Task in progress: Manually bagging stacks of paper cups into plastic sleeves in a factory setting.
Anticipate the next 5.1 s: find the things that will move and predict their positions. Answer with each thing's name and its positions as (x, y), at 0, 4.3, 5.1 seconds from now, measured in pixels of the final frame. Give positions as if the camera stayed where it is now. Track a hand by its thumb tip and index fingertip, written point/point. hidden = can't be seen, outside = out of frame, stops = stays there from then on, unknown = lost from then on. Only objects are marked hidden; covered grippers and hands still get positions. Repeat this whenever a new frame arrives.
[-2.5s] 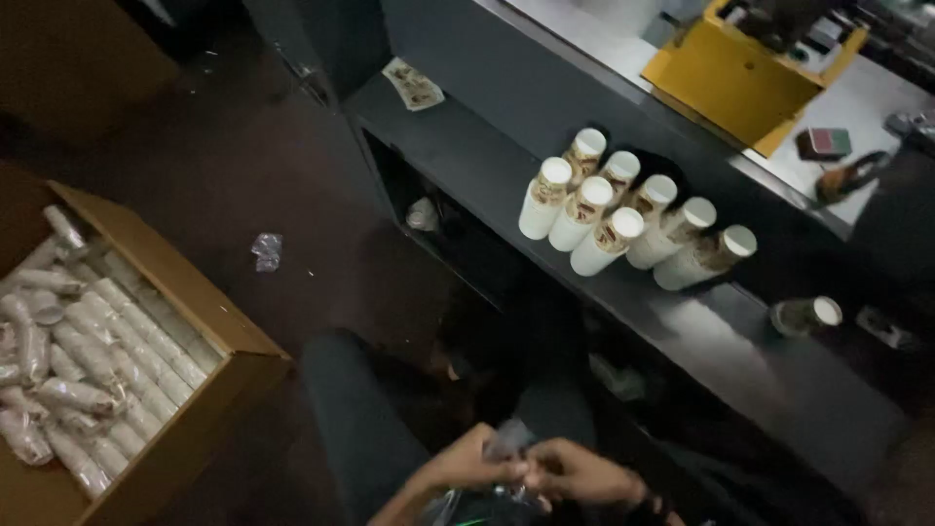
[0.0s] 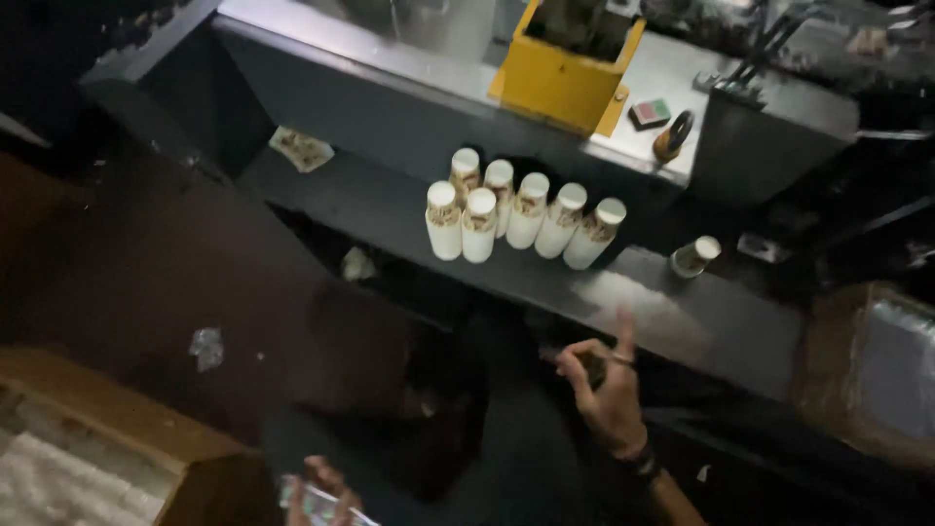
bundle of clear plastic sleeves: (321, 504) (454, 402) (444, 417)
left hand: (306, 496)/(324, 477) (442, 389)/(451, 390) (434, 404)/(447, 397)

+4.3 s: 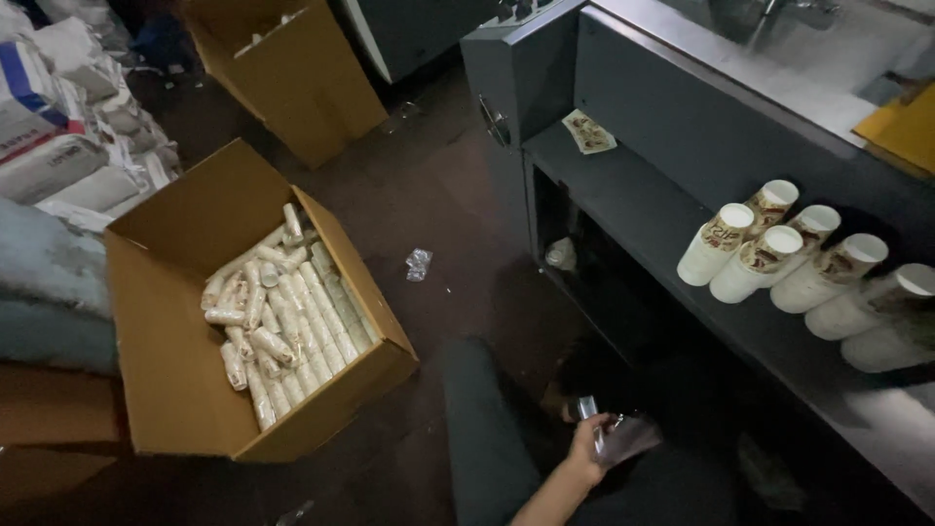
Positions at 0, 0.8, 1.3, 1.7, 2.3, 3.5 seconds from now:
bundle of clear plastic sleeves: (614, 432) (597, 440) (602, 441) (600, 441) stops
left hand: (608, 414)/(615, 420) (594, 422)/(608, 423) (594, 424)/(607, 426) (595, 425)/(608, 426) (588, 428)/(602, 430) (584, 432)/(598, 435)

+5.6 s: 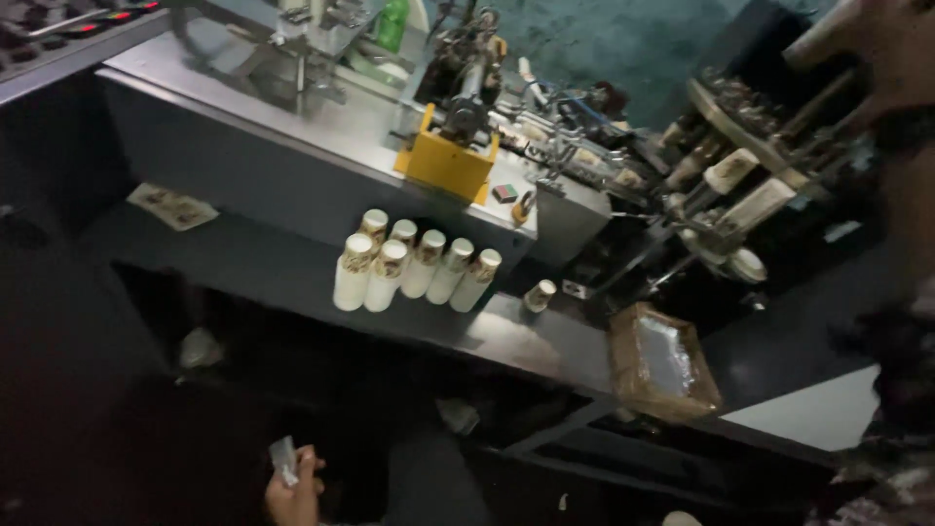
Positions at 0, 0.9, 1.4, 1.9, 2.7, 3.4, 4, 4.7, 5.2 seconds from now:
bundle of clear plastic sleeves: (286, 463) outside (424, 461) (471, 487) (463, 496) stops
tall stack of paper cups: hidden (340, 486) (518, 381) (565, 325) (524, 275) (527, 271) (564, 272) (538, 298) (544, 295)
left hand: (309, 451)/(311, 452) (201, 520)/(216, 503) (429, 446)/(462, 446) (479, 473)/(493, 480) (479, 485)/(486, 488) stops

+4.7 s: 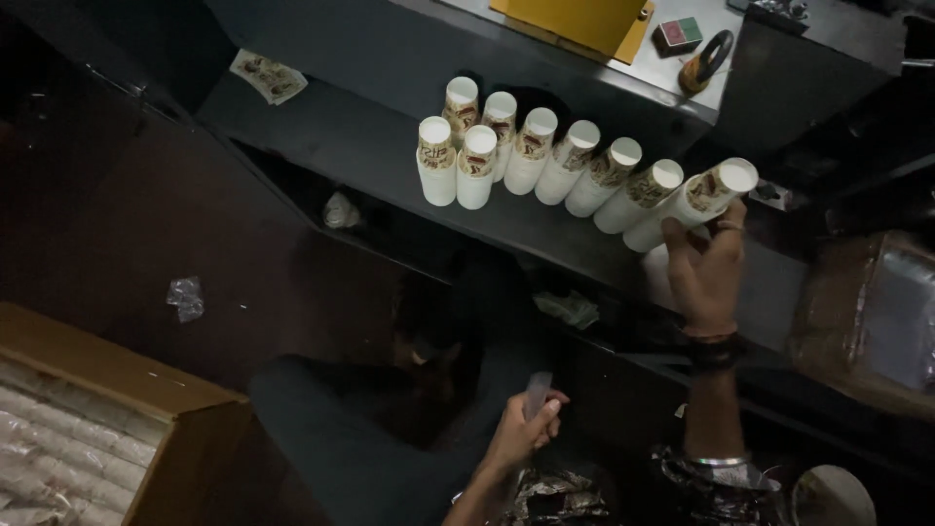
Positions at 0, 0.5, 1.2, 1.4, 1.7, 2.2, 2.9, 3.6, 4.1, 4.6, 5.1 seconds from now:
bundle of clear plastic sleeves: (535, 400) (534, 402) (533, 400) (536, 403) (537, 404) (540, 404) (541, 408) (525, 402) (427, 410) (417, 415) (410, 416)
tall stack of paper cups: (691, 206) (704, 206) (675, 224) (675, 224) (685, 229) (815, 245) (710, 271) (683, 230) stops
left hand: (556, 399)/(565, 401) (556, 403)/(565, 404) (554, 402)/(564, 404) (558, 403)/(566, 406) (560, 403)/(568, 406) (563, 404)/(571, 406) (564, 407)/(573, 409) (549, 402)/(558, 402) (465, 406)/(461, 395) (455, 410)/(448, 398) (449, 407)/(438, 398)
right hand: (668, 219)/(706, 190) (692, 209)/(747, 174) (698, 212)/(750, 184) (727, 214)/(787, 192) (671, 231)/(702, 211) (770, 259)/(828, 242) (671, 279)/(747, 244) (644, 282)/(690, 251) (472, 401)/(466, 422) (458, 416)/(444, 427) (456, 417)/(436, 421)

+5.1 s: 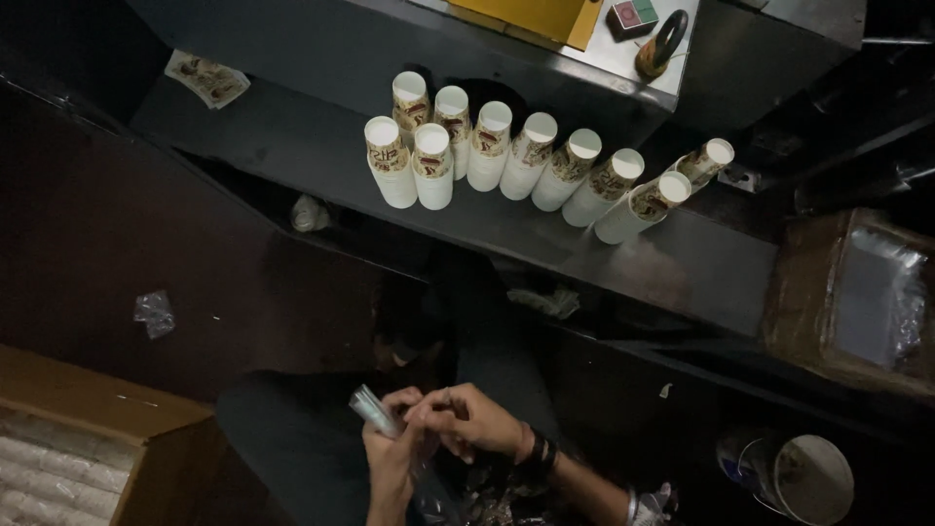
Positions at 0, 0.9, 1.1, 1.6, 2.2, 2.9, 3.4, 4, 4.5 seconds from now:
bundle of clear plastic sleeves: (383, 418) (390, 414) (392, 411) (397, 411) (400, 411) (400, 409) (391, 419) (388, 414) (380, 430)
left hand: (423, 405)/(414, 397) (428, 399)/(419, 397) (431, 400)/(421, 395) (434, 412)/(426, 407) (433, 404)/(423, 409) (429, 397)/(424, 395) (430, 407)/(419, 400) (424, 402)/(420, 395) (409, 411)/(391, 417)
right hand: (426, 416)/(409, 421) (428, 401)/(421, 426) (429, 405)/(426, 426) (432, 425)/(426, 432) (427, 409)/(427, 422) (431, 396)/(430, 414) (430, 402)/(431, 423) (423, 398)/(416, 421) (423, 402)/(419, 409)

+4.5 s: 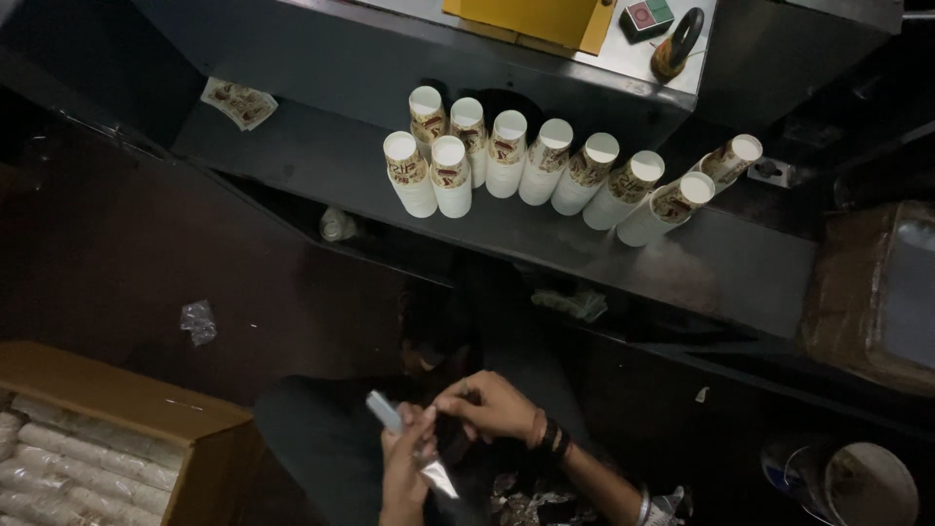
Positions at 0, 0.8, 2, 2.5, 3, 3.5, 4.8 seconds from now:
bundle of clear plastic sleeves: (400, 430) hidden (399, 403) (409, 403) (390, 407) (423, 423) (566, 303)
tall stack of paper cups: (665, 209) (665, 209) (665, 209) (665, 209) (665, 209) (665, 209) (630, 264)
single clear plastic sleeve: hidden hidden (436, 409) (441, 413) (421, 398) (444, 434) (609, 248)
left hand: (428, 412)/(412, 417) (439, 426)/(430, 417) (405, 392)/(427, 396) (415, 398)/(427, 385) (409, 398)/(418, 395) (445, 408)/(449, 419) (591, 277)/(590, 278)
right hand: (441, 402)/(437, 409) (376, 444)/(371, 396) (432, 386)/(434, 387) (435, 396)/(435, 403) (434, 380)/(431, 376) (448, 415)/(458, 431) (633, 260)/(645, 240)

